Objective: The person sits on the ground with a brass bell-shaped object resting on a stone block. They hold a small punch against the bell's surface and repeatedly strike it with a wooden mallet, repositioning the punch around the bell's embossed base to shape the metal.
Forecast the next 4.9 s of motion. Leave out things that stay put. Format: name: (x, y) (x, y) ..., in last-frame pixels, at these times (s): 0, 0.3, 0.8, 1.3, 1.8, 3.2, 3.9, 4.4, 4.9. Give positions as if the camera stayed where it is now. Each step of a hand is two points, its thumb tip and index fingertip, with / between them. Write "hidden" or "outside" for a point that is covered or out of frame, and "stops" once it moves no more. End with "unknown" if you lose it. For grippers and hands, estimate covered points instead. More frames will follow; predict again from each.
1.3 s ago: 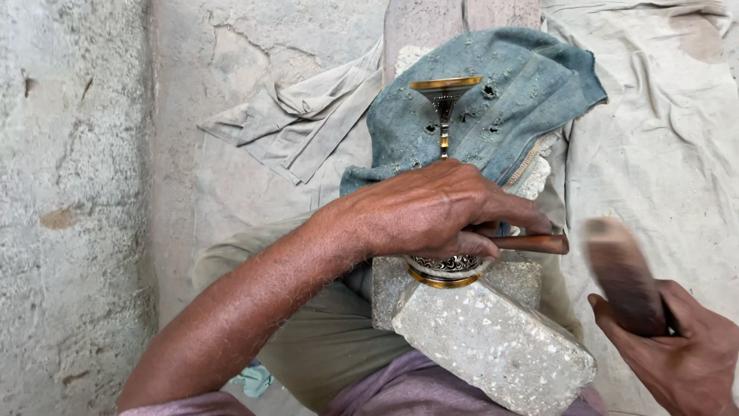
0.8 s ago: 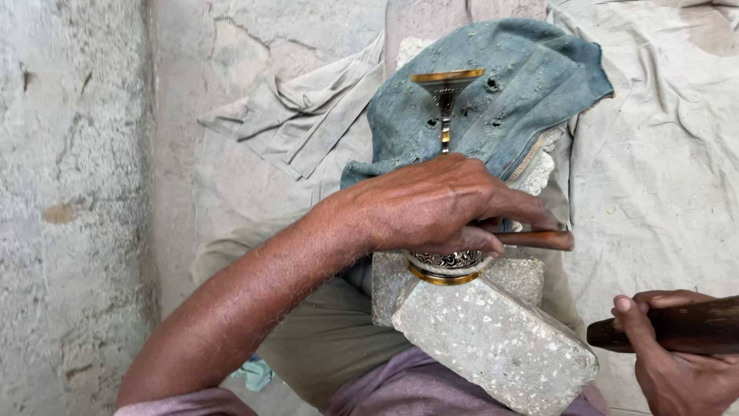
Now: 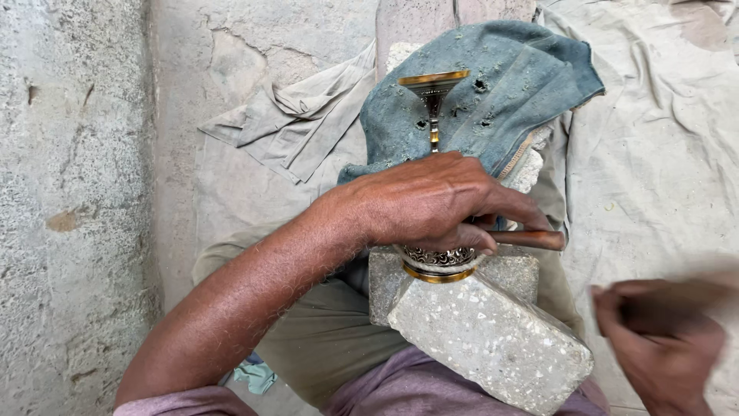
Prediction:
dark wooden mallet: (681, 303) (656, 262) (656, 245) (674, 262) (652, 216) (614, 205) (653, 213) (612, 222) (682, 229)
small brown-handled punch: (520, 238) (530, 221) (515, 216) (511, 222) (502, 190) (506, 193) (510, 200) (512, 202) (516, 206)
left hand: (497, 261)/(550, 222) (503, 254)/(555, 198) (496, 249)/(541, 194) (487, 250)/(537, 205) (486, 227)/(513, 173) (489, 223)/(521, 173) (491, 233)/(531, 181) (489, 234)/(531, 181) (491, 237)/(537, 180)
right hand: (582, 295)/(607, 290) (585, 284)/(599, 276) (589, 275)/(611, 258) (613, 274)/(638, 262) (590, 270)/(606, 244) (613, 258)/(620, 230) (611, 264)/(625, 245) (603, 270)/(618, 247) (604, 275)/(619, 252)

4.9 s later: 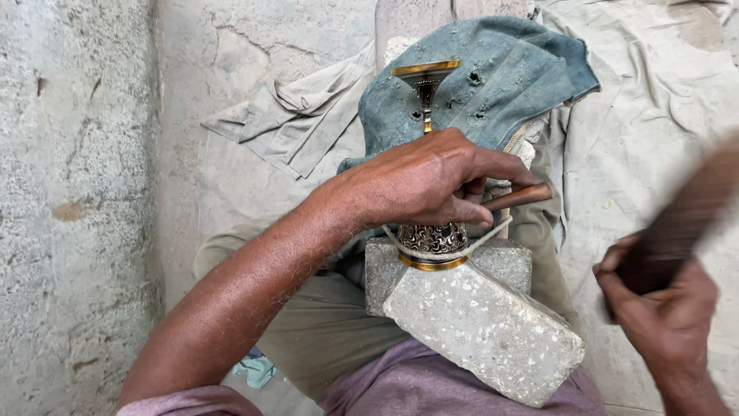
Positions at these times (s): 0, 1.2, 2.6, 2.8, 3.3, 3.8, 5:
dark wooden mallet: (678, 225) (608, 233) (638, 170) (652, 157) (636, 148) (640, 210) (662, 140)
small brown-handled punch: (512, 199) (511, 202) (490, 168) (486, 162) (489, 170) (473, 151) (489, 174)
left hand: (487, 229)/(533, 173) (485, 233)/(535, 179) (477, 202)/(499, 148) (476, 198)/(498, 143) (476, 202)/(500, 153) (473, 191)/(487, 130) (483, 207)/(502, 148)
right hand: (600, 271)/(615, 248) (600, 275)/(617, 253) (596, 242)/(609, 221) (595, 222)/(612, 196) (607, 216)/(628, 187) (613, 235)/(636, 206) (631, 225)/(637, 193)

